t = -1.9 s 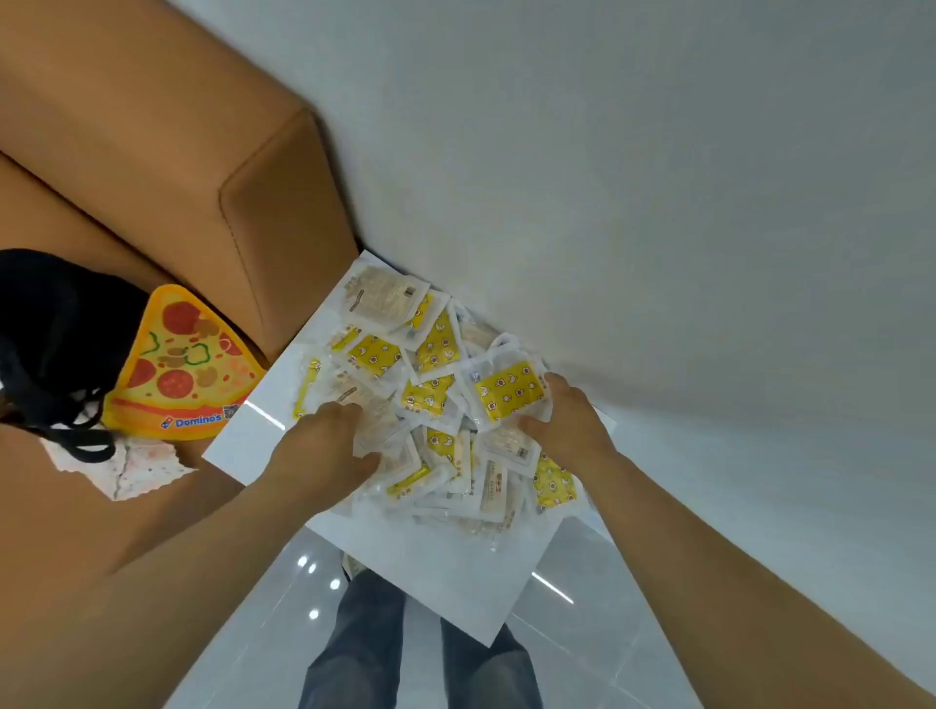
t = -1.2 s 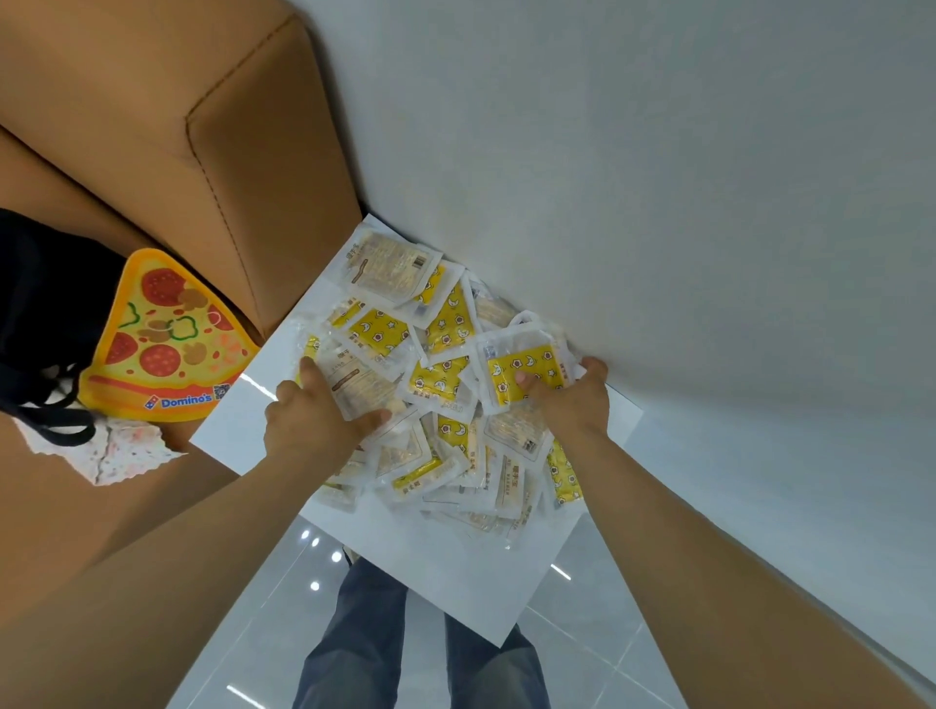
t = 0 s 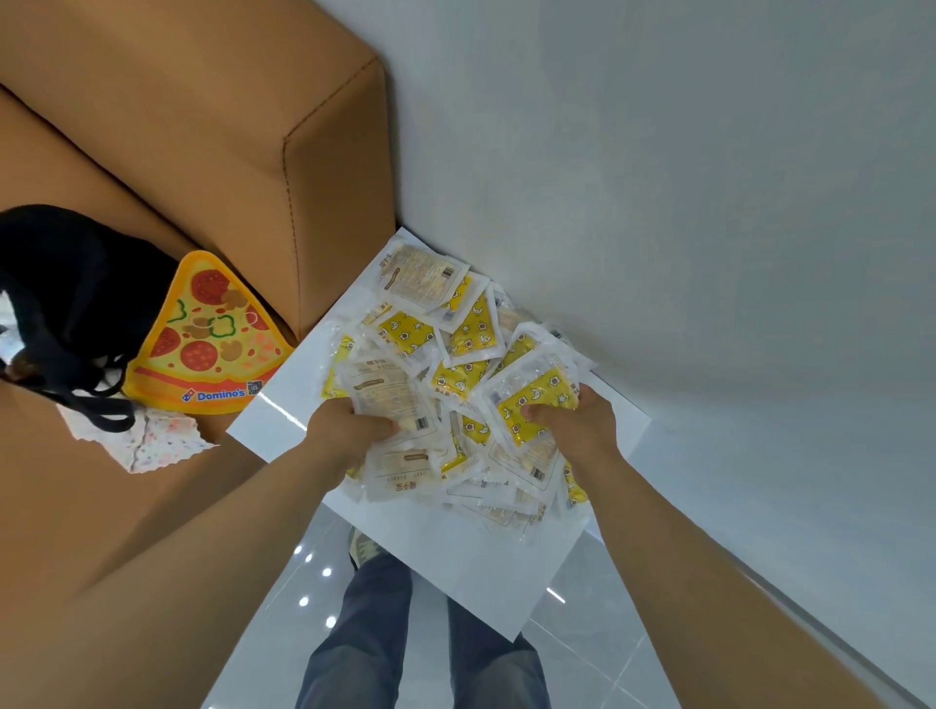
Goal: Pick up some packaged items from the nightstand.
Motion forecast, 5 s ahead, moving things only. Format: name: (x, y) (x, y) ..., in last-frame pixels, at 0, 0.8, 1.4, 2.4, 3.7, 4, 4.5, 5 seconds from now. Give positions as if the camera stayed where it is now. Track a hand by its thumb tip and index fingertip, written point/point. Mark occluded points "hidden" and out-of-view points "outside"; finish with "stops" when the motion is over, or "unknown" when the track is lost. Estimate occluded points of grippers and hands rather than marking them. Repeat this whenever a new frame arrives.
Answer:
bunch of beige and white snack packets: (388, 409) (391, 415) (288, 531) outside outside hidden hidden hidden
bunch of yellow and white snack packets: (532, 402) (534, 410) (524, 518) outside outside outside outside hidden
left hand: (397, 431)/(384, 413) (410, 391)/(381, 392) (311, 535)/(276, 512) outside outside outside outside unknown
right hand: (523, 408)/(538, 390) (521, 418)/(536, 403) (554, 534)/(561, 561) outside outside outside outside unknown

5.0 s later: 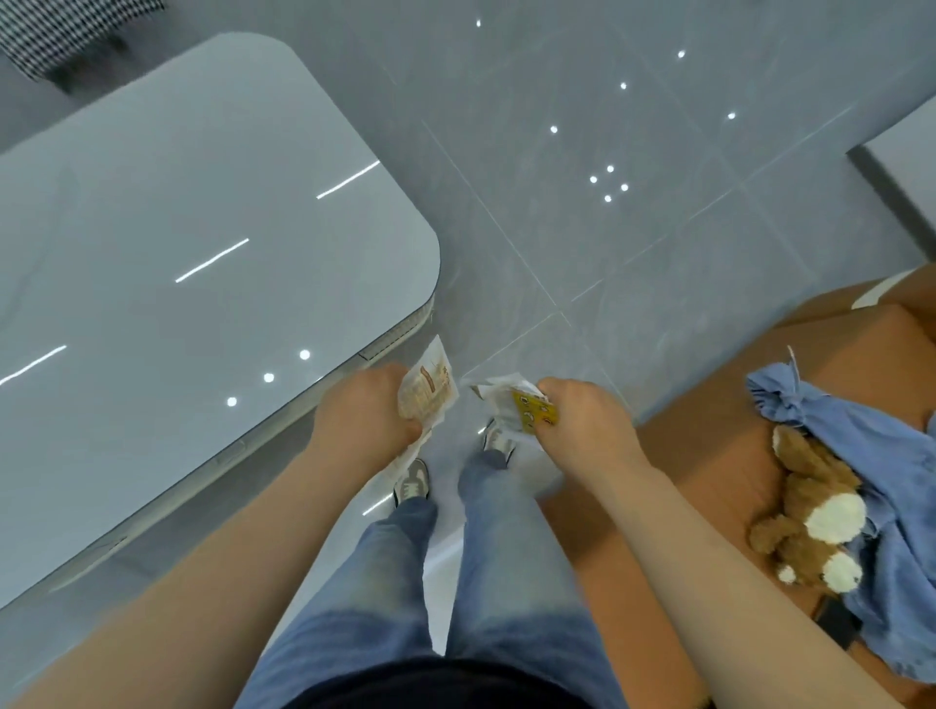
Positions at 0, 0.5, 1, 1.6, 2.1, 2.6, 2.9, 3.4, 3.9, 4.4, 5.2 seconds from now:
bunch of beige and white snack packets: (426, 395) (476, 234) (423, 140) outside outside outside outside outside outside outside outside
bunch of yellow and white snack packets: (521, 406) (570, 195) (489, 62) outside outside outside outside outside outside outside outside
left hand: (416, 411)/(403, 389) (475, 236)/(458, 229) (419, 129)/(402, 126) outside outside outside outside outside outside outside outside
right hand: (545, 409)/(547, 413) (593, 185)/(592, 192) (504, 46)/(508, 47) outside outside outside outside outside outside outside outside

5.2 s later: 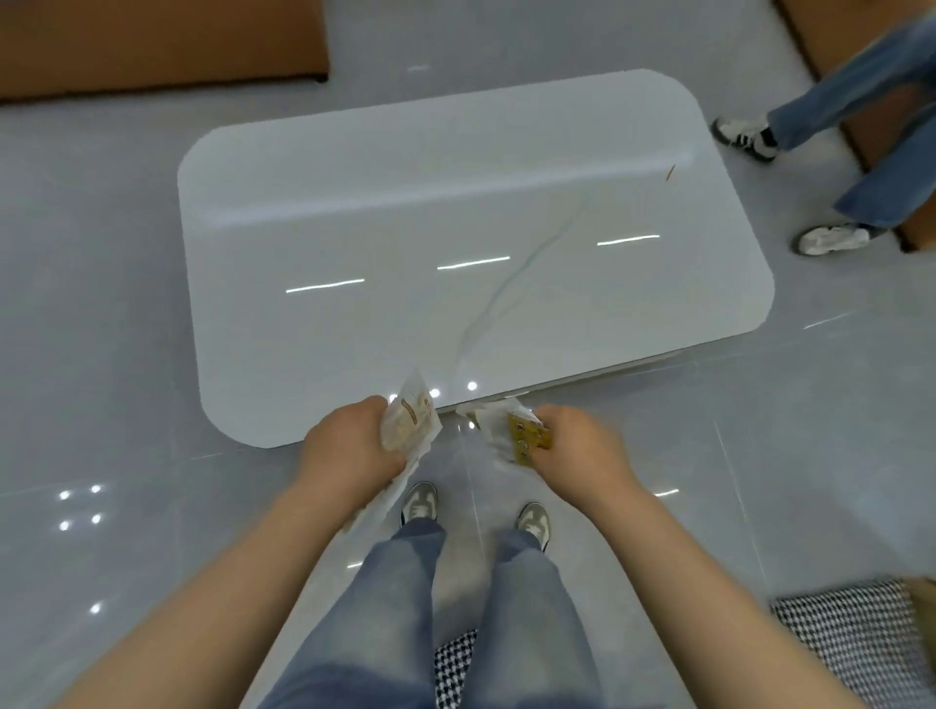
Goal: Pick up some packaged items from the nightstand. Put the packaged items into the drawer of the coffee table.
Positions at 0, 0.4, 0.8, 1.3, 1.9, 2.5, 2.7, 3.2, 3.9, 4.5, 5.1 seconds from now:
bunch of beige and white snack packets: (408, 424) (438, 407) (432, 372) (423, 352) (435, 339) (429, 361) stops
bunch of yellow and white snack packets: (515, 433) (548, 373) (510, 341) (488, 345) (507, 382) (543, 448) (553, 456) (570, 449) (578, 460) (570, 469) (544, 461)
white coffee table drawer: hidden hidden hidden hidden (504, 396) (504, 396) (504, 396) (505, 389) (517, 411) (520, 426) (516, 450)
left hand: (404, 434)/(383, 433) (433, 423)/(417, 417) (428, 382)/(418, 379) (428, 355)/(417, 348) (440, 346)/(421, 319) (479, 420)/(476, 405) (494, 425)/(490, 407) (506, 417)/(504, 395) (518, 437)/(515, 414) (503, 434)/(495, 422) (518, 474)/(503, 470)
right hand: (539, 436)/(534, 441) (565, 374)/(569, 381) (532, 337)/(536, 344) (509, 338)/(511, 340) (520, 349)/(522, 346) (552, 414)/(553, 410) (562, 429)/(562, 429) (577, 427)/(576, 425) (585, 435)/(581, 433) (573, 435)/(573, 428) (548, 424)/(550, 415)

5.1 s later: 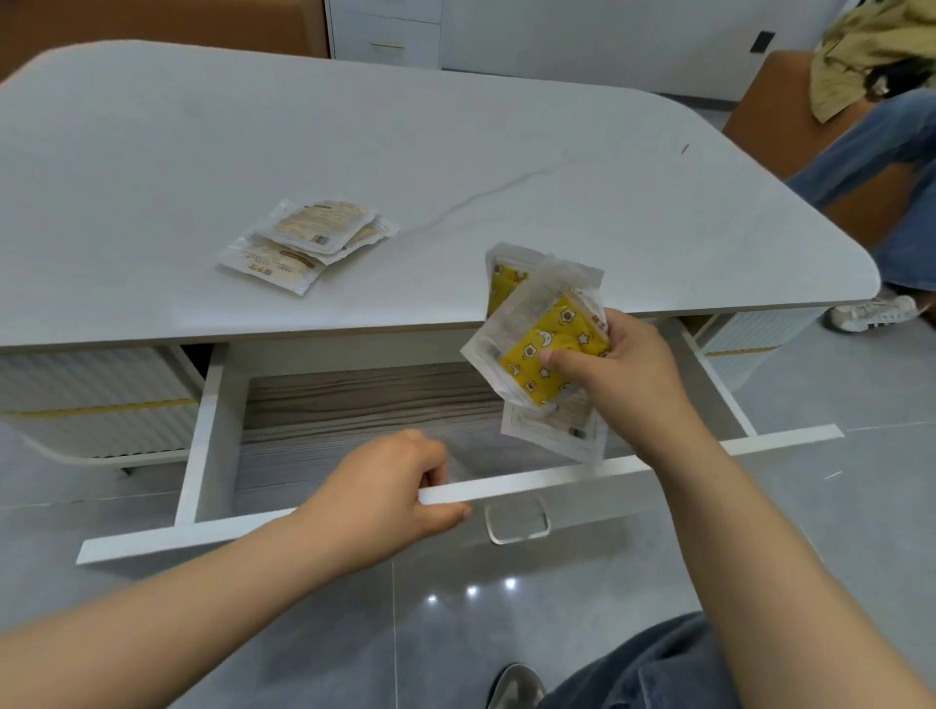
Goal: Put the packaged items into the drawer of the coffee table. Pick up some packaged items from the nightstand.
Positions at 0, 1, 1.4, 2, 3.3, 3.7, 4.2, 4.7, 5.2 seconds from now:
bunch of beige and white snack packets: (309, 240) (309, 240) (309, 240) (332, 230) (407, 474) (397, 492) stops
bunch of yellow and white snack packets: (541, 346) (510, 456) (497, 466) (497, 466) (497, 466) (497, 466) (497, 466) hidden hidden
left hand: (475, 499)/(438, 488) (478, 497)/(430, 496) (326, 277)/(310, 283) (348, 254)/(269, 220) (386, 494)/(397, 438) (364, 472)/(360, 431) (239, 355)/(239, 338) unknown
right hand: (546, 354)/(549, 335) (524, 418)/(520, 389) (474, 424)/(460, 395) (453, 427)/(438, 393) (425, 470)/(421, 432) (413, 446)/(406, 410) (348, 332)/(343, 307) unknown

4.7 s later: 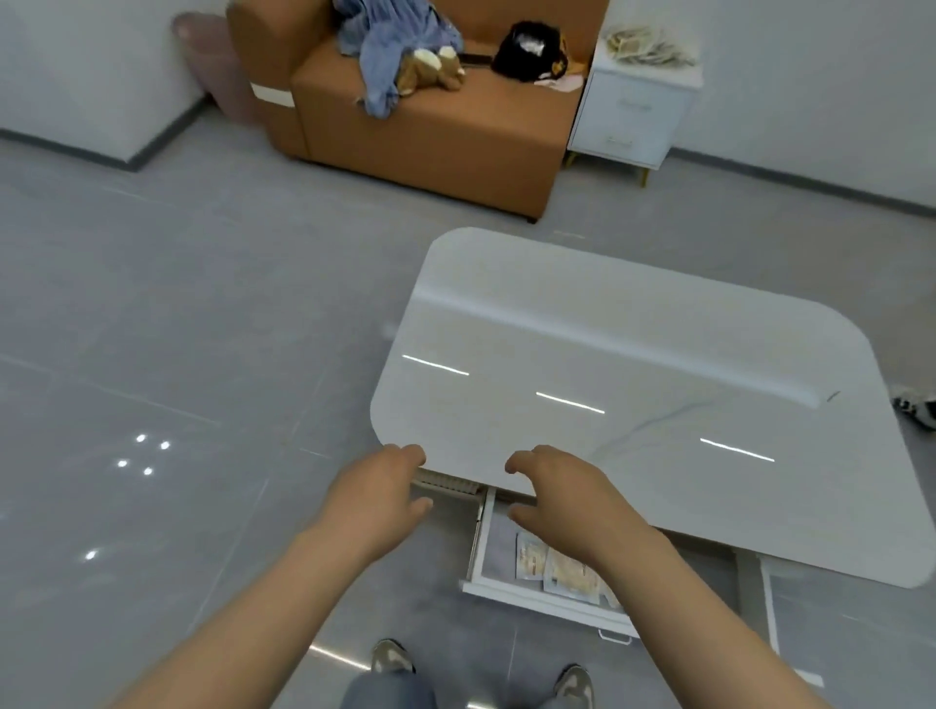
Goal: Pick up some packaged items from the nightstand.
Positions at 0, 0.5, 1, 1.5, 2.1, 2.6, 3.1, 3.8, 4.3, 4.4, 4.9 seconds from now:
left hand: (431, 491)/(422, 457) (250, 326)/(246, 291) (218, 104)/(212, 83) (266, 1)/outside outside outside outside outside outside outside outside
right hand: (512, 498)/(503, 461) (322, 313)/(326, 275) (292, 98)/(297, 78) (323, 8)/outside outside outside outside outside outside outside outside

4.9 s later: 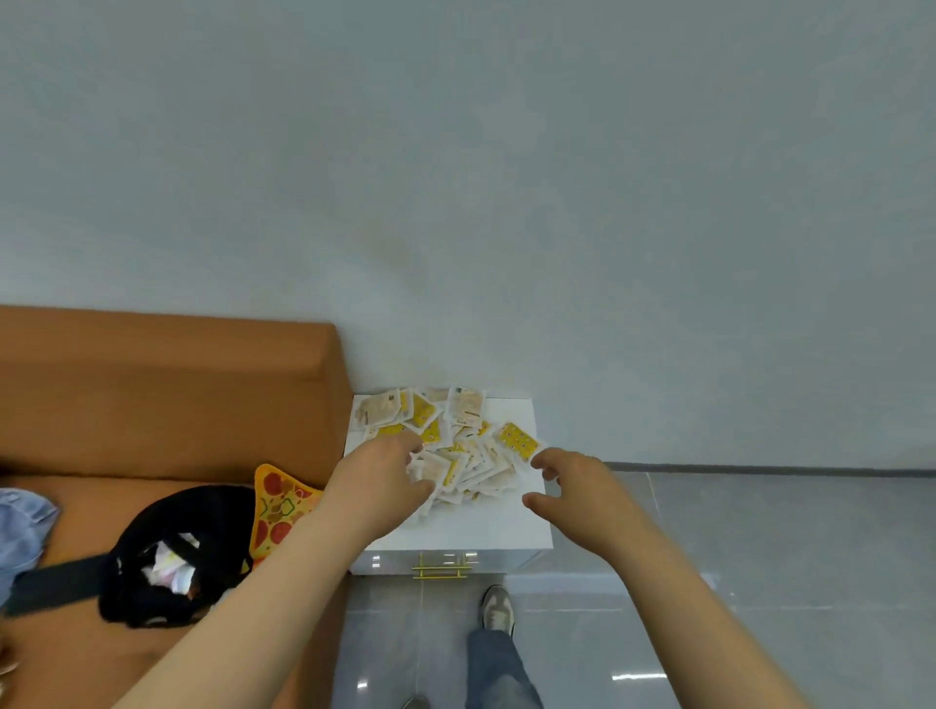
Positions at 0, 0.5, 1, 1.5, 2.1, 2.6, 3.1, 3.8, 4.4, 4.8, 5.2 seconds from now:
crumpled bunch of white and yellow snack packets: hidden (424, 472) (424, 472) (424, 472) (423, 468) (416, 466) (410, 465) (396, 456) (410, 491) (406, 560) outside
stack of yellow patterned snack packets: hidden hidden (472, 482) (472, 482) (472, 482) (454, 482) (445, 485) (451, 459) (441, 452) (425, 497) (374, 688)
left hand: (433, 470)/(424, 434) (450, 436)/(424, 422) (437, 460)/(400, 450) (451, 475)/(403, 448) (450, 475)/(406, 451) (433, 470)/(408, 453) (411, 463)/(402, 458) (386, 439)/(387, 443) (389, 473)/(394, 486) (377, 549)/(388, 560) outside
right hand: (525, 490)/(530, 455) (526, 424)/(526, 408) (494, 430)/(500, 422) (471, 443)/(490, 432) (457, 440)/(471, 439) (449, 449)/(460, 441) (447, 448)/(456, 441) (454, 415)/(457, 400) (453, 411)/(443, 390) (432, 460)/(419, 442) (354, 699)/(328, 682)

